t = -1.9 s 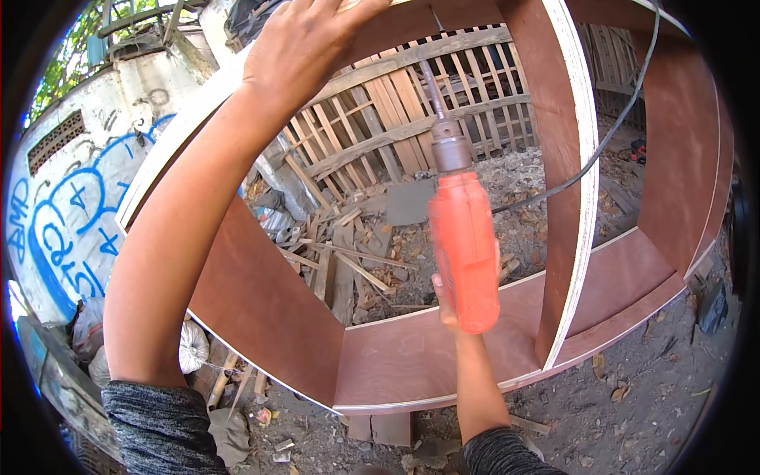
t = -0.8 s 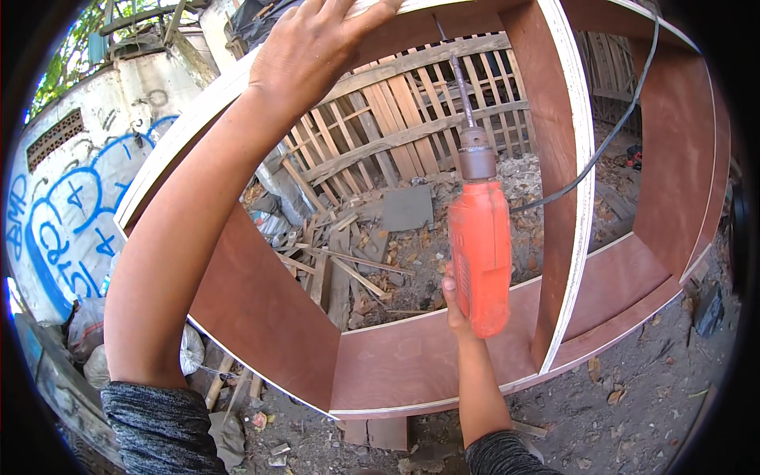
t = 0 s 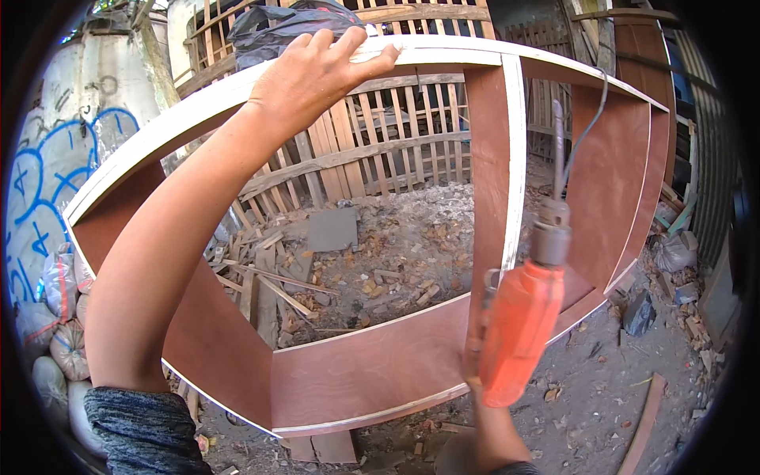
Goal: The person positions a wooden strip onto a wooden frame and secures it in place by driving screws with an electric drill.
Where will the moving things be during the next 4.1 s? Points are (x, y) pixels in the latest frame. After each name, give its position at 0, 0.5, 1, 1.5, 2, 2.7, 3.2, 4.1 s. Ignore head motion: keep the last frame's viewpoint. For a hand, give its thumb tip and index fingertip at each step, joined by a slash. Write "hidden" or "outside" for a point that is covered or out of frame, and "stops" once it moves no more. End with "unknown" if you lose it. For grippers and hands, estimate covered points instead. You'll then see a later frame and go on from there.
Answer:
orange electric drill: (524, 323) (541, 374) (522, 397) (486, 329) (415, 261) (419, 252) stops
left hand: (335, 65)/(395, 45) (334, 66)/(378, 42) (327, 59)/(380, 38) (333, 65)/(395, 45) (346, 73)/(387, 50) (343, 64)/(383, 46) (338, 66)/(389, 44) (334, 64)/(381, 44)
right hand: (481, 324)/(511, 302) (571, 381)/(559, 373) (553, 396)/(537, 399) (456, 338)/(494, 309) (412, 288)/(439, 278) (411, 281)/(443, 268) stops

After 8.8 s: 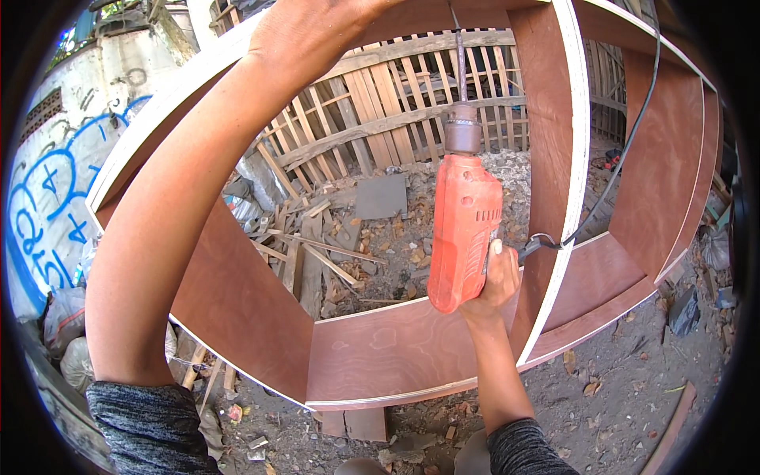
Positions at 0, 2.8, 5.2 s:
orange electric drill: (465, 222) (594, 340) (609, 308)
right hand: (458, 257)/(494, 241) (601, 335)/(599, 322) (584, 317)/(584, 306)

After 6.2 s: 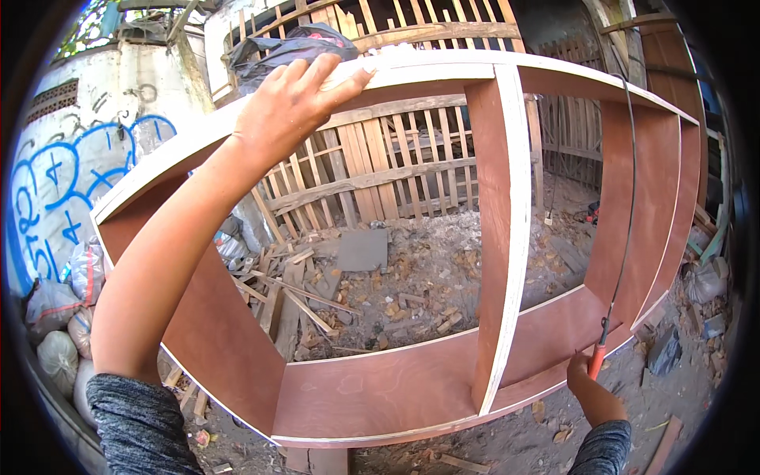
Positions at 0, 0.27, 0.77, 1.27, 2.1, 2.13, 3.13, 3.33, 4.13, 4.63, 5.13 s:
orange electric drill: (595, 361) (604, 366) (558, 433) (658, 248) outside outside outside stops
left hand: (320, 99)/(364, 70) (319, 107)/(364, 73) (324, 86)/(365, 63) (329, 105)/(375, 82) (343, 105)/(376, 81) (343, 105)/(376, 81) (340, 107)/(377, 81) (335, 108)/(372, 83) stops
right hand: (579, 376)/(580, 359) (574, 382)/(573, 361) (564, 461)/(549, 419) (631, 346)/(661, 183) (445, 54)/(453, 59) (445, 55)/(453, 60) (381, 38)/(386, 44) (379, 52)/(384, 56) (394, 77)/(389, 77) (393, 82)/(388, 84) (393, 80)/(389, 83)

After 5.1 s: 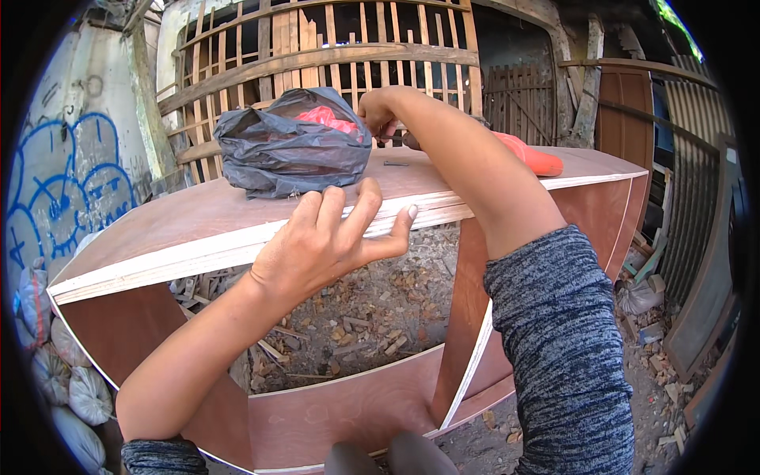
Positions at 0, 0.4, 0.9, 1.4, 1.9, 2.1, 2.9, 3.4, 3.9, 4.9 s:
orange electric drill: (515, 153) (515, 153) (515, 153) (515, 153) (515, 153) (515, 153) (485, 151) (486, 150) (493, 150) (601, 42)
right hand: (371, 135)/(365, 136) (373, 137)/(365, 138) (380, 137)/(379, 140) (383, 138)/(384, 141) (375, 136)/(384, 137) (376, 105)/(387, 101) (513, 204)/(479, 132) (513, 195)/(485, 123) (515, 195)/(502, 122) (631, 68)/(635, 68)

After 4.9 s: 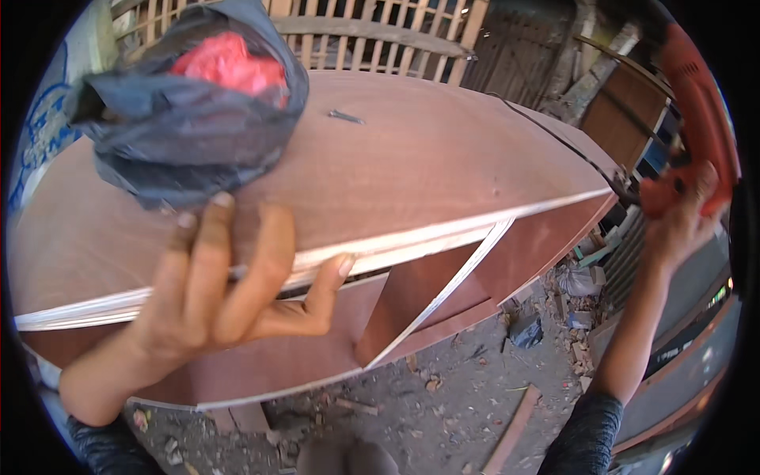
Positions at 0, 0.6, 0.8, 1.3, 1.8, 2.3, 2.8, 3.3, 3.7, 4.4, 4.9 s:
left hand: (253, 230)/(336, 257) (269, 276)/(306, 234) (279, 287)/(307, 241) (275, 271)/(300, 217) (273, 262)/(286, 211) (274, 267)/(285, 207) (277, 265)/(290, 207) (279, 264)/(289, 208) (282, 263)/(290, 207) (279, 267)/(291, 212) (275, 261)/(290, 211)

